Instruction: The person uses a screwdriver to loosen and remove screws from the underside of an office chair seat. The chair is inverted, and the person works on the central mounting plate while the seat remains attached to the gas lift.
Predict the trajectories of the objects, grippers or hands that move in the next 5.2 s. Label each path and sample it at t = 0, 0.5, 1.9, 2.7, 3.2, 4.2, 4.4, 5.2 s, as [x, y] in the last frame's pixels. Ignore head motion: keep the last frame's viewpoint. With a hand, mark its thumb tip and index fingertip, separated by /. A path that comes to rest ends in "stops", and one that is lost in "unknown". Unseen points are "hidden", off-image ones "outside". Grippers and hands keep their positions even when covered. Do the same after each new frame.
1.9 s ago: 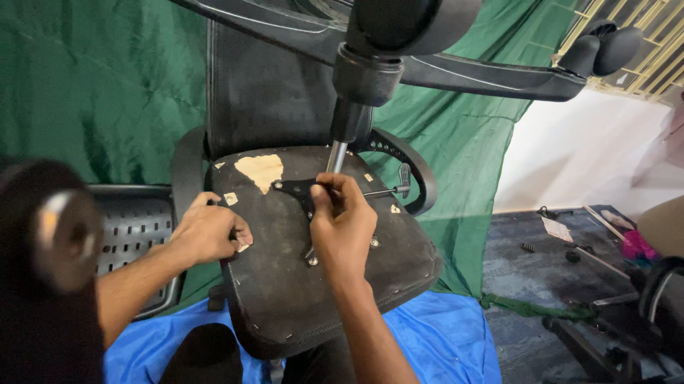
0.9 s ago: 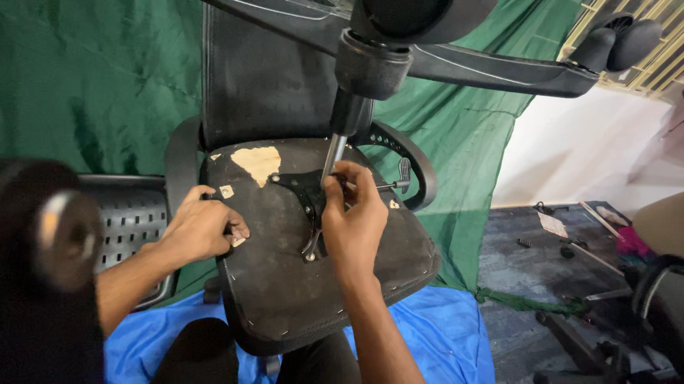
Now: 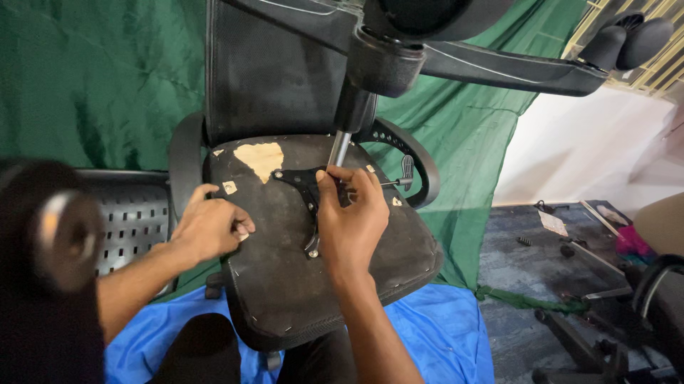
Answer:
left hand: [239, 231]/[248, 232] [318, 258]/[310, 249] [315, 257]/[311, 251] [311, 256]/[309, 254] [313, 257]/[312, 249] [313, 256]/[310, 245] [307, 254]/[302, 247] [306, 253]/[305, 245]

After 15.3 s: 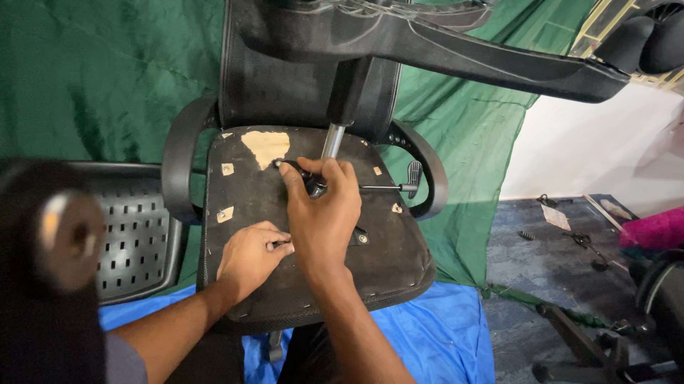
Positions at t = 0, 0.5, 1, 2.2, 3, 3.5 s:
right hand: [288, 168]/[301, 166] [296, 171]/[301, 167] [285, 168]/[294, 164] [303, 163]/[309, 158] [303, 173]/[309, 164] [309, 176]/[314, 164]

